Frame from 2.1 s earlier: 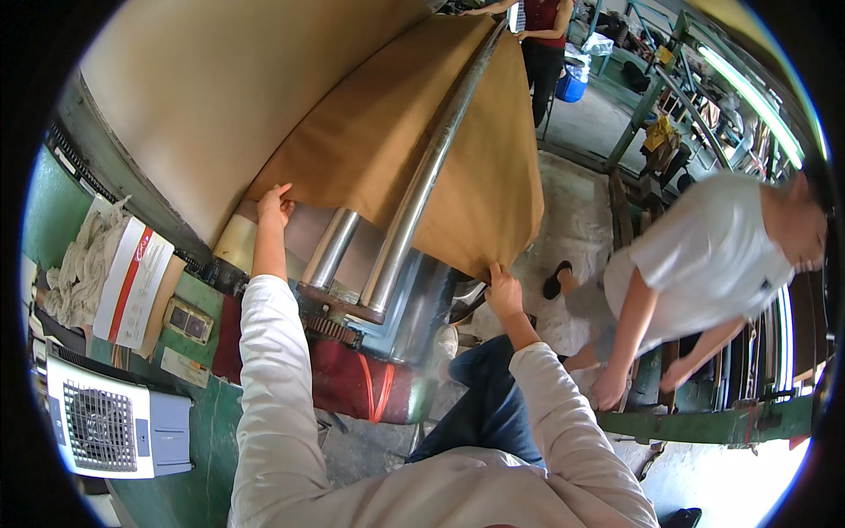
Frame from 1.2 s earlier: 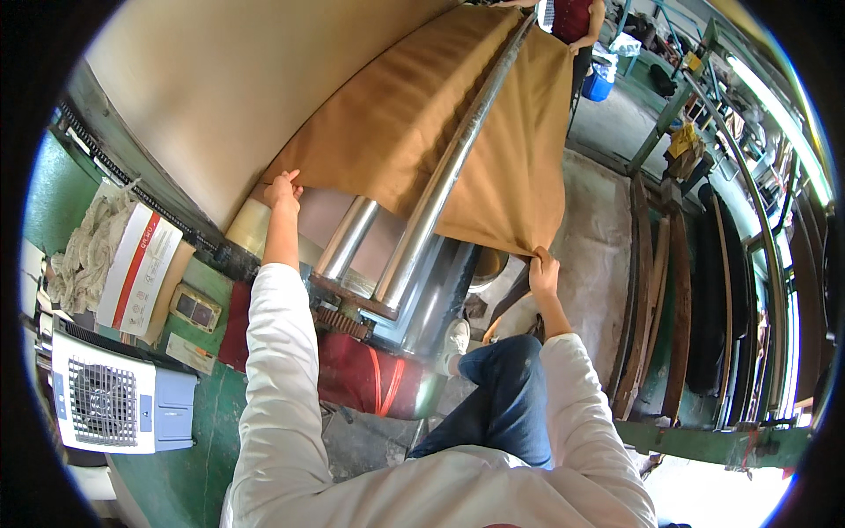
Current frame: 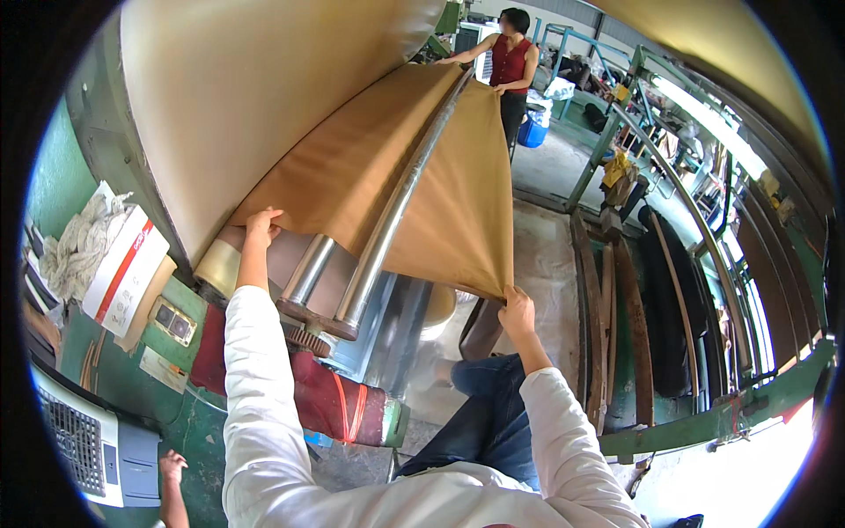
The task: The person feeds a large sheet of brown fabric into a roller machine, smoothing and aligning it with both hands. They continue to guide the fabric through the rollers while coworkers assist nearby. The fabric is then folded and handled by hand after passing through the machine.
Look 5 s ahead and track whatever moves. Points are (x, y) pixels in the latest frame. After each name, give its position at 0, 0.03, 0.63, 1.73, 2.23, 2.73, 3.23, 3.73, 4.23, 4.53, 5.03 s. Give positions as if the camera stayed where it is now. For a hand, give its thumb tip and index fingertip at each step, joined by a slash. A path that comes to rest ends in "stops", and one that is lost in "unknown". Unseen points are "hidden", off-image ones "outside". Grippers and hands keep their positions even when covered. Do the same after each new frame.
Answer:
large brown fabric sheet: (403, 178) (403, 178) (409, 163) (393, 171) (391, 162) (393, 168) (399, 167) (406, 161) stops
left hand: (274, 208)/(274, 207) (280, 208)/(281, 207) (287, 212)/(288, 212) (274, 218)/(272, 219) (276, 215)/(281, 215) (279, 221)/(287, 222) (272, 221)/(278, 221) (262, 218)/(268, 218) (268, 217)/(278, 220) (263, 222)/(271, 222) (272, 217)/(282, 222)
right hand: (509, 307)/(510, 298) (509, 307)/(510, 298) (508, 293)/(507, 291) (491, 308)/(488, 303) (491, 273)/(490, 271) (502, 296)/(498, 289) (514, 282)/(510, 272) (508, 271)/(508, 277) (530, 279)/(527, 270) (520, 282)/(514, 277) (527, 273)/(525, 267)

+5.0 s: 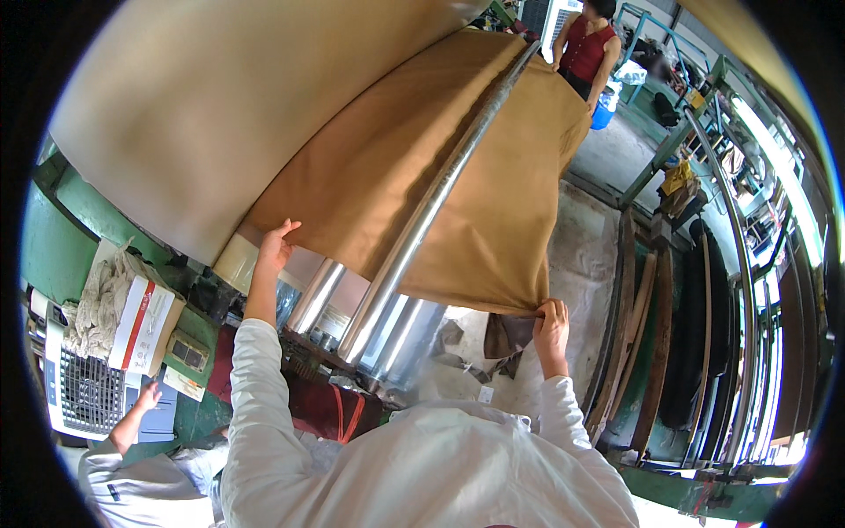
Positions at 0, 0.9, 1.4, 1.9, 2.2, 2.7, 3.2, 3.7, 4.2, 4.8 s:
large brown fabric sheet: (436, 165) (443, 170) (436, 172) (436, 185) (420, 188) (424, 184) (422, 176) (435, 173) (449, 176) (461, 190)
left hand: (287, 217)/(299, 219) (290, 219)/(298, 220) (277, 218)/(288, 221) (271, 224)/(277, 223) (287, 225)/(297, 224) (280, 223)/(287, 220) (289, 224)/(298, 220) (280, 218)/(291, 218) (296, 245)/(297, 259) (472, 330)/(473, 327)
right hand: (544, 316)/(543, 311) (504, 334)/(510, 331) (532, 351)/(527, 332) (504, 358)/(496, 339) (494, 353)/(488, 334) (483, 346)/(473, 327) (480, 335)/(471, 311) (503, 352)/(501, 340) (490, 359)/(487, 349) (493, 351)/(489, 344)

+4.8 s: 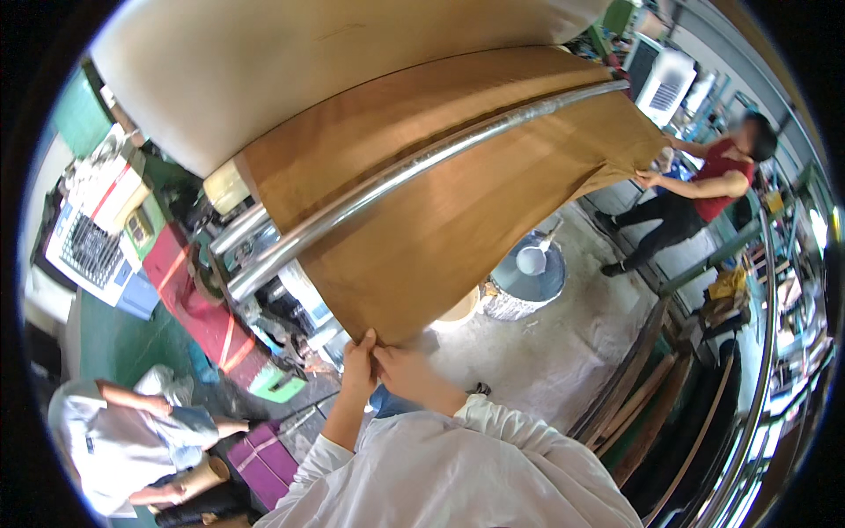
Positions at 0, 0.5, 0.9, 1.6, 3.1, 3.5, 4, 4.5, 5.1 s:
large brown fabric sheet: (422, 178) (431, 185) (427, 189) (419, 149) (415, 151) (415, 150) (395, 156) (399, 155) (410, 158)
left hand: (369, 332)/(377, 331) (355, 330)/(352, 333) (346, 330)/(347, 332) (322, 321)/(327, 320) (301, 302)/(297, 314) (306, 288)/(304, 302) (310, 293)/(313, 294) stops
right hand: (385, 367)/(385, 357) (459, 233)/(438, 225) (489, 243)/(471, 230) (533, 163)/(518, 160) (509, 177)/(494, 177) (513, 175)/(493, 172) (484, 213)/(461, 219) (475, 219)/(455, 230) (484, 192)/(469, 187)

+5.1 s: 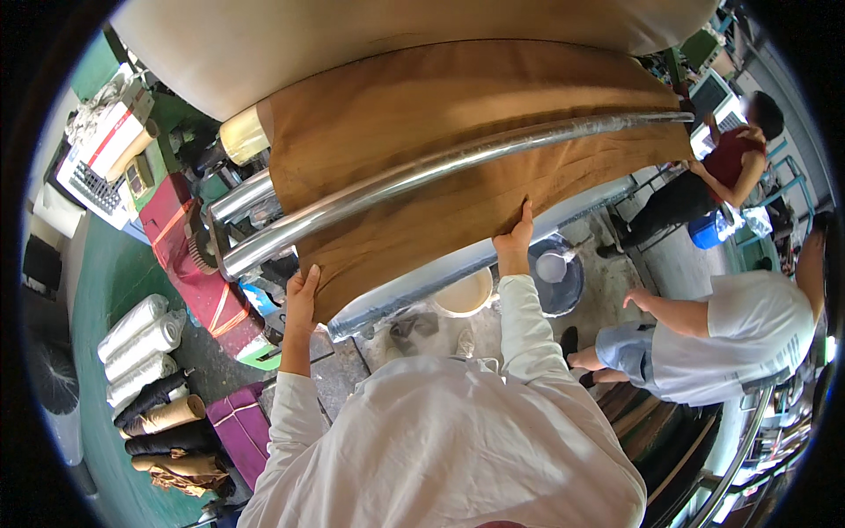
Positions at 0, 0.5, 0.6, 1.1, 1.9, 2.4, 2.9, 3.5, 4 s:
large brown fabric sheet: (462, 145) (449, 145) (449, 144) (450, 144) (439, 126) (435, 97) (441, 90) (433, 94) (434, 92)
left hand: (317, 268)/(322, 266) (319, 269)/(326, 266) (319, 268)/(325, 266) (318, 270)/(325, 267) (328, 263)/(325, 268) (317, 265)/(318, 274) (274, 238)/(289, 257) (268, 122)/(276, 125) (259, 127)/(266, 133)
right hand: (532, 201)/(517, 190) (510, 214)/(494, 204) (510, 215)/(494, 204) (515, 232)/(500, 226) (512, 215)/(515, 214) (366, 165)/(342, 120) (362, 160)/(340, 126) (362, 156)/(335, 127) (346, 171)/(321, 135)

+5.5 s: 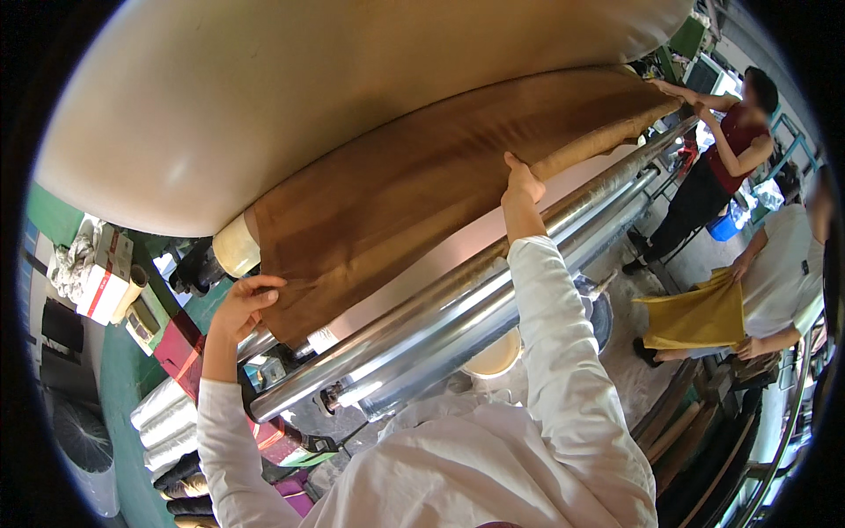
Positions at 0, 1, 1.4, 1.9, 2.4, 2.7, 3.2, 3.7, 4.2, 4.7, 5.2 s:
large brown fabric sheet: (442, 178) (413, 184) (402, 182) (400, 166) (404, 159) (401, 157) (404, 150) (401, 146) (396, 147) (389, 141) (380, 139)
left hand: (278, 294)/(283, 283) (269, 294)/(263, 300) (264, 285)/(258, 286) (261, 271)/(255, 272) (260, 262)/(254, 265) (256, 263)/(251, 265) (259, 256)/(253, 257) (257, 248)/(250, 251) (255, 242)/(246, 245) (248, 236)/(251, 235) (256, 234)/(261, 246)
right hand: (510, 155)/(518, 164) (546, 156)/(559, 173) (540, 139)/(558, 147) (530, 137)/(536, 133) (520, 133)/(526, 130) (512, 132)/(520, 134) (504, 129)/(511, 134) (493, 129)/(503, 131) (481, 128)/(495, 135) (406, 141)/(409, 149) (390, 136)/(398, 141)

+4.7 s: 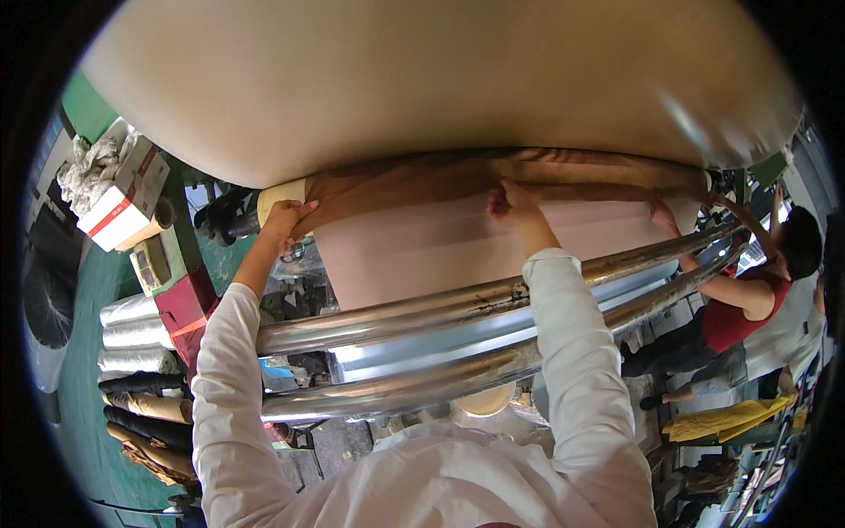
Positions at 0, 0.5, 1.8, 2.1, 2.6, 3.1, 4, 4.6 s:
large brown fabric sheet: (495, 172) (490, 167) (500, 165) (501, 161) (506, 160) (552, 151) hidden hidden
left hand: (308, 205)/(310, 204) (317, 207)/(317, 221) (308, 198)/(308, 213) (311, 196)/(305, 213) (322, 196)/(305, 208) (312, 204)/(294, 204) outside outside
right hand: (506, 176)/(505, 185) (496, 165)/(503, 175) (530, 167)/(530, 179) (561, 163)/(560, 174) (572, 164)/(568, 179) (608, 365)/(593, 368) outside outside

